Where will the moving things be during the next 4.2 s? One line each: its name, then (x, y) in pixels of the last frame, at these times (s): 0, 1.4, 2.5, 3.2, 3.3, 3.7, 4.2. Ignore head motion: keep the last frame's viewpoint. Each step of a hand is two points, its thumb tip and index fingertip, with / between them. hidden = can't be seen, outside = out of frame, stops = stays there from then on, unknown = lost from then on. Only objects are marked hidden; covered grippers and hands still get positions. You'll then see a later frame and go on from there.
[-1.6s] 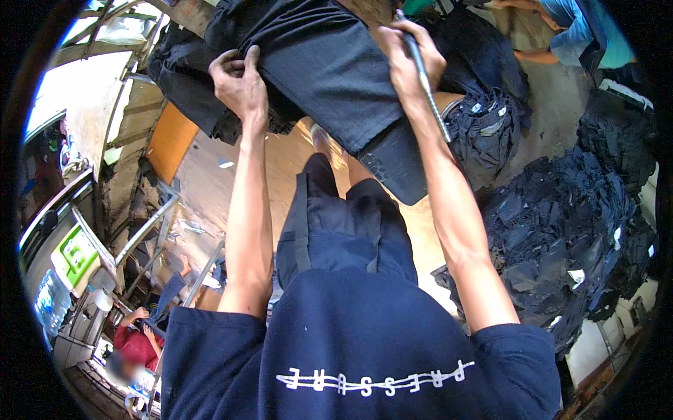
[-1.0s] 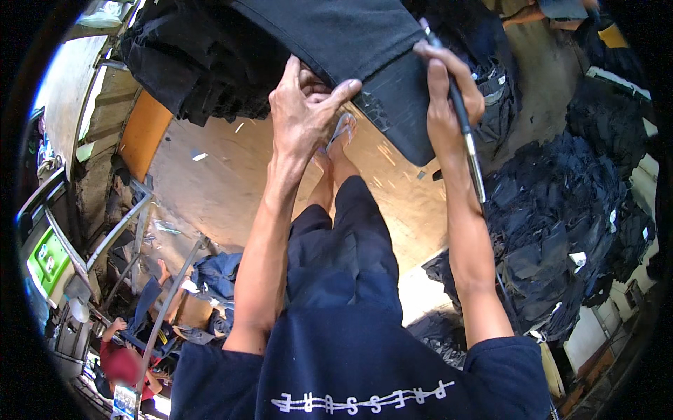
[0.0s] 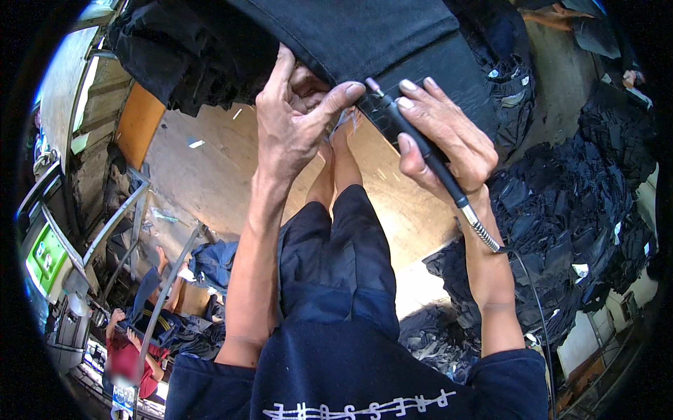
black trousers: (347, 26) (354, 34) (357, 41) (361, 46) stops
black rotary grinder handpiece with pink tip: (428, 154) (447, 147) (443, 157) (437, 163) (429, 171) (426, 170) (421, 171)
left hand: (356, 89)/(330, 45) (346, 96)/(318, 51) (348, 98)/(328, 57) (354, 102)/(333, 56) stops
right hand: (406, 127)/(407, 102) (429, 119)/(433, 93) (424, 129)/(431, 103) (416, 136)/(423, 110) (410, 144)/(413, 117) (403, 147)/(404, 120) (401, 148)/(399, 122)

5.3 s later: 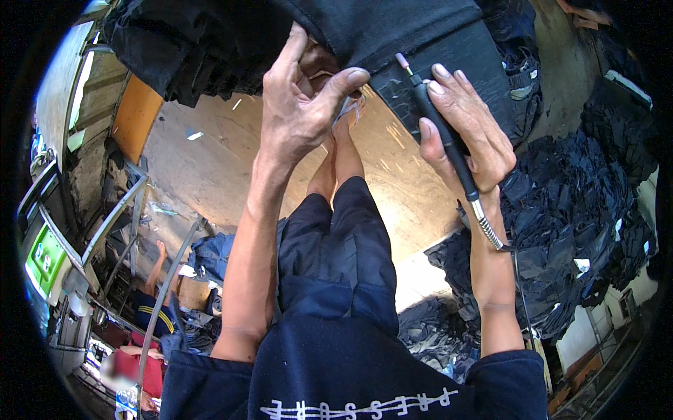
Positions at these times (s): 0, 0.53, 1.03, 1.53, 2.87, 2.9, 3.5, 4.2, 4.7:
black trousers: (373, 19) (364, 10) outside (358, 3) outside outside outside stops
black rotary grinder handpiece with pink tip: (448, 142) (466, 135) (483, 122) (477, 120) (495, 117) (497, 116) (489, 115) (471, 126) (484, 116)
left hand: (363, 74)/(339, 26) (369, 65)/(321, 23) (374, 57)/(339, 38) (362, 66)/(329, 33) (351, 79)/(325, 38) (350, 78)/(324, 38) (361, 63)/(326, 31) stops
right hand: (424, 114)/(433, 86) (451, 102)/(462, 75) (457, 98)/(465, 71) (449, 102)/(456, 71) (473, 88)/(487, 63) (473, 87)/(489, 62) (463, 90)/(477, 61) (447, 103)/(454, 73) (459, 93)/(471, 64)

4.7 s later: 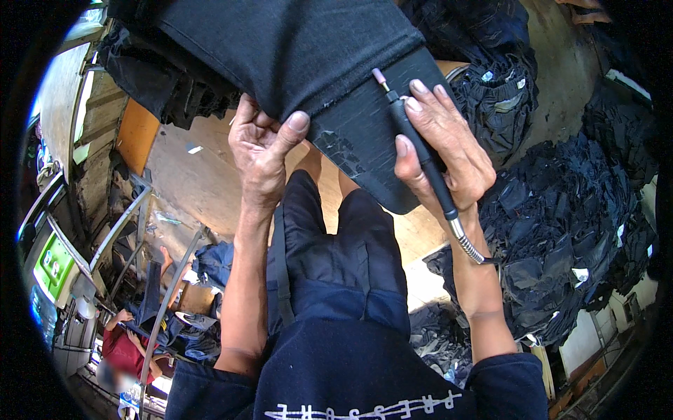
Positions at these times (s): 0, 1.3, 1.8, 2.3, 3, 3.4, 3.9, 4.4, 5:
black trousers: (292, 37) (293, 45) (294, 46) (256, 7) (289, 12) (296, 9) (302, 33) (428, 137) (382, 86)
black rotary grinder handpiece with pink tip: (424, 157) (414, 166) (412, 165) (488, 90) (500, 152) (493, 169) (497, 169) (533, 238) (488, 163)
left hand: (301, 113)/(275, 75) (303, 114)/(275, 74) (303, 114)/(273, 73) (242, 98)/(235, 86) (175, 59)/(156, 46) outside outside (269, 62)/(240, 30) (316, 19)/outside
right hand: (399, 134)/(408, 103) (390, 143)/(391, 114) (391, 142)/(392, 112) (435, 46)/(440, 38) (459, 120)/(477, 114) (469, 137)/(487, 130) (463, 145)/(482, 131) (526, 217)/(531, 218) (449, 145)/(477, 127)

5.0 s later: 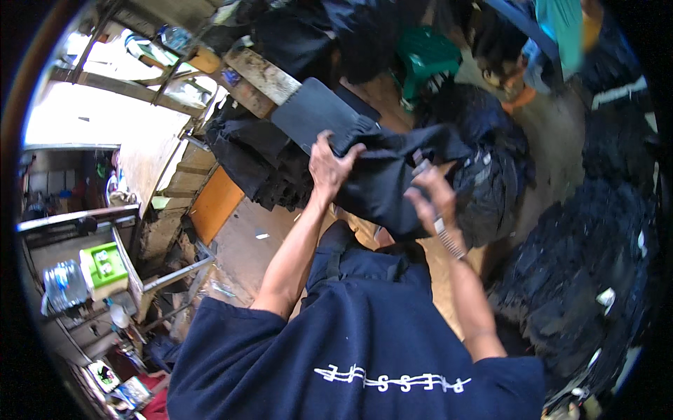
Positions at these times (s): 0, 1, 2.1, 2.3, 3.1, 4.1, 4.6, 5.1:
black trousers: (387, 176) (329, 128) (317, 113) (310, 113) (307, 113) stops
black rotary grinder handpiece with pink tip: (429, 194) (375, 154) (308, 133) (308, 137) (303, 137) (305, 134) (308, 132) (308, 129)
left hand: (360, 150)/(331, 135) (306, 130)/(292, 115) (300, 138)/(285, 113) (297, 135)/(283, 110) (294, 133)/(282, 112) (298, 134)/(277, 111) stops
right hand: (411, 191)/(418, 180) (365, 136)/(365, 133) (302, 128)/(300, 118) (303, 133)/(302, 124) (298, 134)/(298, 125) (302, 130)/(301, 119) (304, 129)/(303, 118) (303, 125)/(306, 115)

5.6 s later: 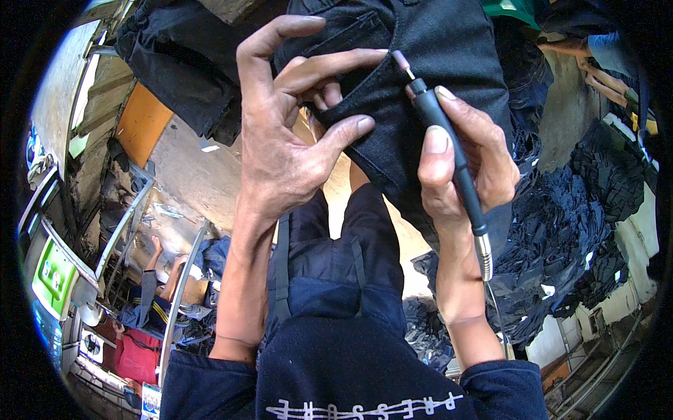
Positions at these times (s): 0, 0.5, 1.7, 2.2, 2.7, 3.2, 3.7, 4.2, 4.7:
black trousers: (444, 68) (442, 74) (434, 87) (460, 145) (442, 103) (439, 144) (461, 183) (455, 197) (461, 203)
black rotary grinder handpiece with pink tip: (453, 160) (451, 163) (427, 179) (522, 229) (487, 205) (509, 226) (492, 242) (517, 236) (474, 274)
left hand: (377, 128)/(314, 27) (378, 125)/(308, 23) (366, 120)/(309, 33) (473, 84)/(419, 6) outside (379, 110)/(332, 109) (433, 113)/(346, 101) (450, 240)/(421, 200) (437, 236)/(418, 209)
right hand: (427, 127)/(444, 95) (429, 131)/(439, 100) (405, 152)/(406, 117) (509, 196)/(530, 182) (452, 163)/(493, 145) (479, 208)/(515, 190) (458, 232)/(494, 219) (501, 226)/(521, 207) (467, 264)/(475, 253)

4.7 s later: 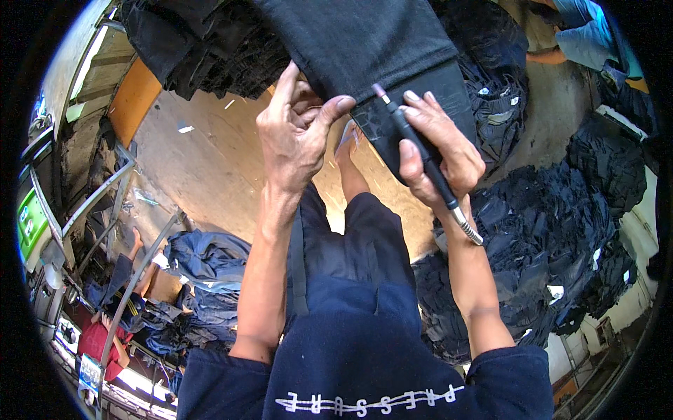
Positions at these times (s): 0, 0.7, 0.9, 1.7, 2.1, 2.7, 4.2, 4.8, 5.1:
black trousers: (363, 37) (364, 46) (365, 48) (365, 50) (366, 49) (365, 49) (345, 46) (339, 37) (338, 40)
black rotary grinder handpiece with pink tip: (424, 157) (412, 166) (412, 165) (426, 159) (434, 153) (417, 161) (442, 157) (455, 144) (460, 139)
left hand: (347, 97)/(308, 54) (347, 100)/(305, 55) (346, 99)/(304, 54) (345, 99)/(302, 57) (346, 101)/(304, 58) (341, 99)/(302, 68) (320, 108)/(315, 98) (323, 103)/(313, 100) (313, 109)/(311, 95)
right hand: (405, 136)/(411, 109) (396, 145)/(395, 119) (400, 144)/(399, 116) (416, 138)/(417, 109) (424, 134)/(429, 104) (403, 140)/(404, 116) (430, 131)/(433, 105) (444, 121)/(451, 95) (447, 116)/(456, 92)

